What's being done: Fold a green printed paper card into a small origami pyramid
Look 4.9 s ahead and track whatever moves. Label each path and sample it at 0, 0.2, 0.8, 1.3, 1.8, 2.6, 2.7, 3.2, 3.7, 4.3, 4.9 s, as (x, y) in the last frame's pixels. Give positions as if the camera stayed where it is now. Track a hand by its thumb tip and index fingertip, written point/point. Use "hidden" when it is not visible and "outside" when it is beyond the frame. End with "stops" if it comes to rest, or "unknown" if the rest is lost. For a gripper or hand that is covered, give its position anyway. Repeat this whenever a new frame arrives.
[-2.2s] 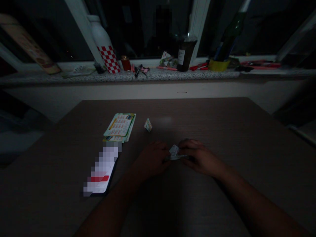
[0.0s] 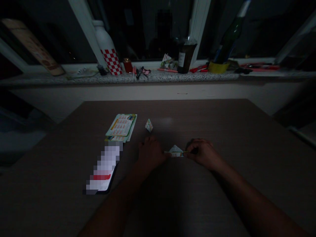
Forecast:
folded green printed paper card: (176, 152) (176, 152) (176, 152) (178, 143) (185, 148) (184, 155) (184, 156) (183, 152) (183, 151) (184, 154) (188, 153)
left hand: (171, 155)/(161, 153) (164, 155)/(158, 154) (167, 157)/(170, 151) (168, 145)/(166, 141) (176, 149)/(170, 145) (178, 153)/(176, 151) (178, 154)/(175, 150) (180, 156)/(176, 153) (177, 152)/(175, 154) (178, 155)/(180, 153) (178, 155)/(179, 155)
right hand: (185, 153)/(188, 154) (186, 153)/(188, 154) (184, 155)/(179, 149) (185, 146)/(187, 142) (181, 152)/(182, 149) (188, 156)/(183, 156) (188, 156)/(182, 156) (183, 159)/(180, 159) (182, 160)/(178, 158) (183, 155)/(180, 154) (181, 156)/(180, 154)

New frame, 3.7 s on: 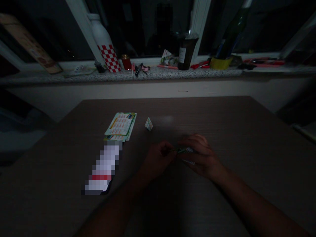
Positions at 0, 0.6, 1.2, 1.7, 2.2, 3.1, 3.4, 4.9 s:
folded green printed paper card: (184, 151) (184, 154) (189, 153) (189, 155) (189, 155) (184, 149) (183, 144) (182, 155)
left hand: (177, 152)/(175, 154) (178, 155)/(181, 153) (178, 155)/(179, 155) (178, 153)/(178, 158) (178, 158)/(178, 161) (175, 151)/(170, 160) (172, 146)/(170, 155) (176, 155)/(180, 156)
right hand: (183, 160)/(178, 158) (184, 155)/(180, 153) (182, 155)/(181, 154) (181, 157)/(181, 157) (180, 158)/(181, 159) (185, 155)/(182, 153) (186, 152)/(184, 148) (186, 158)/(184, 158)

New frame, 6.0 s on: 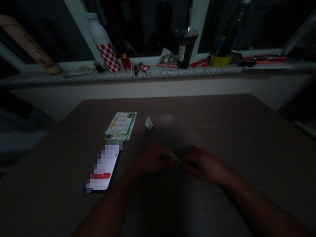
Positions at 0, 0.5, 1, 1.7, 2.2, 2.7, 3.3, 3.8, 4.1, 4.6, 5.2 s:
folded green printed paper card: (174, 158) (173, 156) (172, 153) (172, 147) (174, 150) (179, 141) (176, 139) (177, 146) (178, 146) (177, 148) (180, 149)
left hand: (175, 162)/(173, 166) (176, 165)/(173, 169) (175, 159)/(173, 162) (176, 151)/(175, 153) (178, 153)/(177, 157) (172, 147)/(169, 138) (168, 143)/(167, 140) (174, 148)/(174, 144) (179, 151)/(179, 148) (172, 147)/(174, 146) (176, 149)/(176, 147)
right hand: (182, 165)/(187, 171) (182, 165)/(188, 172) (189, 155)/(187, 156) (185, 150)/(183, 148) (184, 152)/(185, 158) (190, 141)/(191, 151) (185, 147)/(184, 145) (184, 149)/(184, 154) (182, 152)/(182, 156) (185, 150)/(180, 146) (182, 150)/(179, 146)

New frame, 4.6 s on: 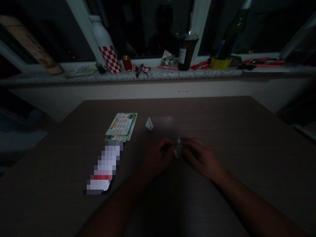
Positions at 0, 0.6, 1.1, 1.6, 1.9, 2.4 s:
left hand: (173, 148)/(175, 147) (177, 150)/(177, 148) (180, 153)/(175, 155) (174, 146)/(172, 145) (175, 150)/(175, 146) (174, 147)/(175, 147)
right hand: (186, 151)/(181, 147) (183, 151)/(180, 147) (184, 148)/(185, 142) (184, 153)/(182, 145) (188, 151)/(183, 145) (188, 147)/(186, 148)

